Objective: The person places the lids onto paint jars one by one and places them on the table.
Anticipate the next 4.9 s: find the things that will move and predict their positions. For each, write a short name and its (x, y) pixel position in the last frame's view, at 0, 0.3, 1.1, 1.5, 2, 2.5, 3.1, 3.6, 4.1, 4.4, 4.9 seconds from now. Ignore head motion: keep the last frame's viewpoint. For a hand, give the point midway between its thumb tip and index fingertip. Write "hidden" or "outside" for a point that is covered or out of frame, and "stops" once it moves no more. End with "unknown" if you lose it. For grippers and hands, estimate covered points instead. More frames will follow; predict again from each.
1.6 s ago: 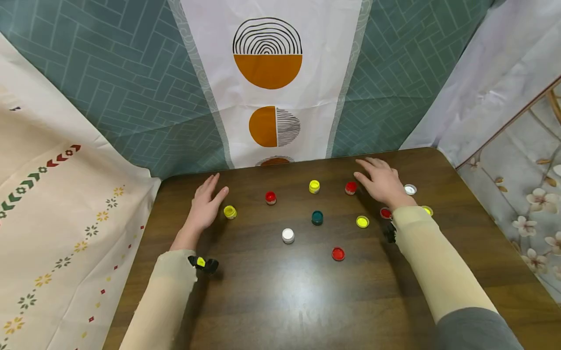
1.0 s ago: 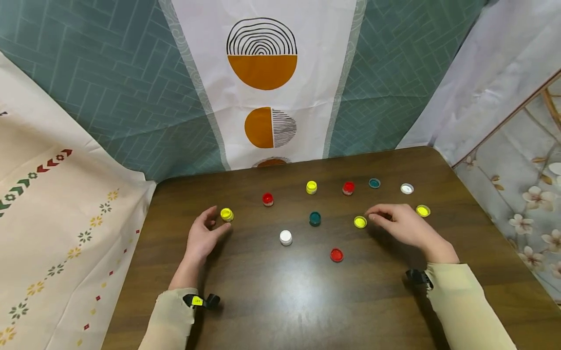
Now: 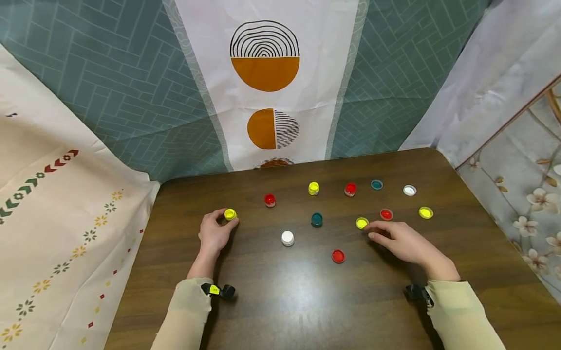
yellow paint jar: (231, 215) (229, 216) (250, 226) (256, 228) (256, 227) (269, 232) (280, 236) (281, 238) stops
yellow jar lid: (362, 224) (362, 224) (362, 223) (361, 224) (359, 229) (329, 223) (294, 231) (288, 237) stops
left hand: (229, 215) (228, 216) (250, 227) (256, 227) (257, 225) (267, 234) (278, 236) (279, 239) stops
right hand: (365, 234) (362, 234) (357, 223) (356, 227) (352, 228) (326, 224) (288, 233) (285, 238) (284, 240) (289, 246) (284, 239)

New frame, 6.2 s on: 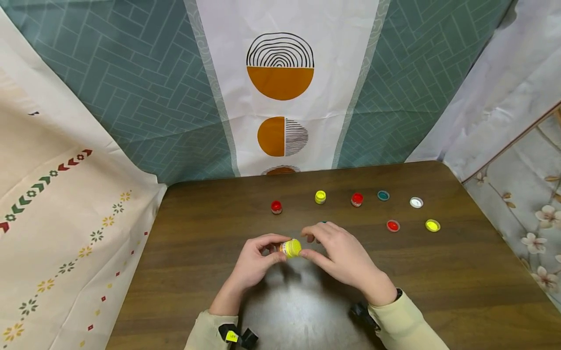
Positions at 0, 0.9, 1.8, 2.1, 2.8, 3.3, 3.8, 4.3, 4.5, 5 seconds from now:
yellow paint jar: (288, 249) (289, 252) (286, 249) (286, 236) (286, 252) (287, 251) (285, 254) (274, 259) (267, 259) (258, 262)
yellow jar lid: (295, 247) (297, 250) (295, 249) (292, 231) (292, 248) (293, 248) (290, 253) (275, 256) (267, 256) (258, 259)
left hand: (288, 250) (289, 252) (289, 250) (283, 236) (285, 251) (287, 252) (288, 257) (275, 258) (269, 260) (258, 264)
right hand: (298, 248) (293, 254) (288, 252) (281, 237) (285, 255) (286, 255) (283, 256) (319, 229) (337, 225) (345, 232)

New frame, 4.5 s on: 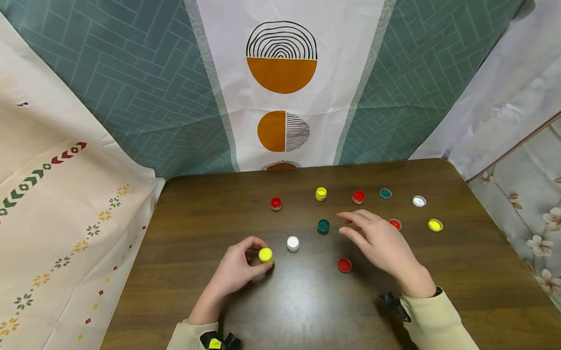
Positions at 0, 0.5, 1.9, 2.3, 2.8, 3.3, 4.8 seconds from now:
left hand: (267, 259) (256, 262) (276, 241) (285, 241) (271, 204) (275, 206) (278, 212)
right hand: (337, 225) (345, 231) (380, 219) (404, 219) (393, 226) (369, 237) (349, 247)

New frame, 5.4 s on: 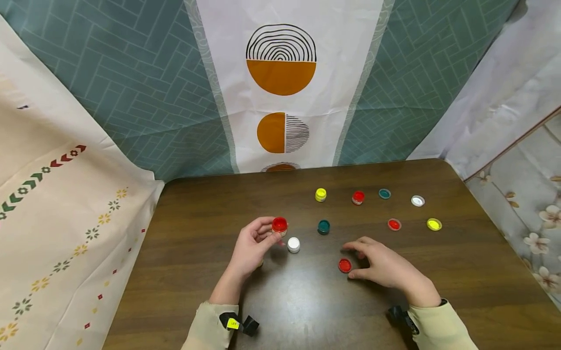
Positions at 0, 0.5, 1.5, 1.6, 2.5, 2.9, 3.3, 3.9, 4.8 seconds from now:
red paint jar: (280, 226) (278, 228) (293, 238) (293, 239) (292, 241) (295, 244) (295, 244) (292, 240) (296, 245)
red jar lid: (345, 265) (344, 265) (309, 229) (306, 234) (301, 240) (304, 242) (303, 244) (298, 237) (304, 244)
left hand: (278, 229) (277, 232) (291, 241) (292, 241) (292, 242) (296, 247) (296, 247) (291, 239) (297, 247)
right hand: (342, 263) (339, 269) (301, 231) (298, 236) (296, 241) (300, 248) (306, 245) (300, 241) (307, 244)

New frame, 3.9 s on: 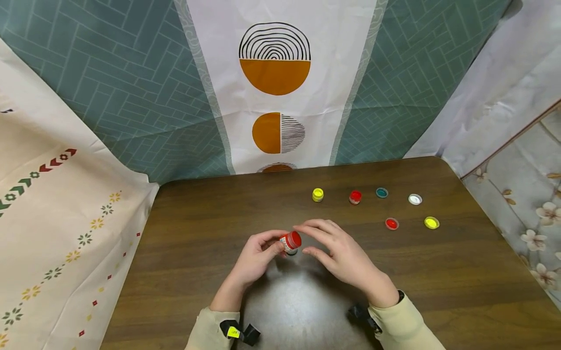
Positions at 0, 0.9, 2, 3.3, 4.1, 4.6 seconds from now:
red paint jar: (288, 242) (292, 247) (292, 246) (263, 249) (266, 262) (266, 261)
red jar lid: (295, 239) (301, 245) (300, 241) (263, 245) (266, 259) (266, 258)
left hand: (288, 241) (294, 248) (295, 249) (263, 249) (266, 262) (266, 262)
right hand: (297, 243) (304, 246) (296, 244) (316, 236) (318, 242) (319, 242)

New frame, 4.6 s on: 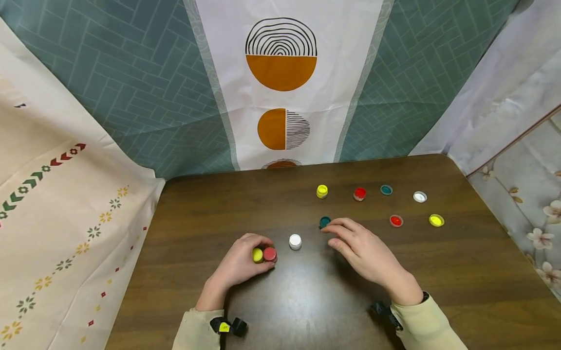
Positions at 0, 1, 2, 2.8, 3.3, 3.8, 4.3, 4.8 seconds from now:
white paint jar: (295, 241) (295, 241) (295, 241) (298, 233) (298, 229) (300, 234) stops
white jar lid: (420, 196) (420, 196) (420, 196) (420, 196) (420, 196) (420, 196) (421, 197) (385, 192)
left hand: (271, 257) (288, 245) (294, 243) (298, 236) (300, 234) (301, 239) stops
right hand: (323, 238) (328, 240) (329, 240) (347, 228) (413, 193) (421, 195) (418, 198) (384, 192)

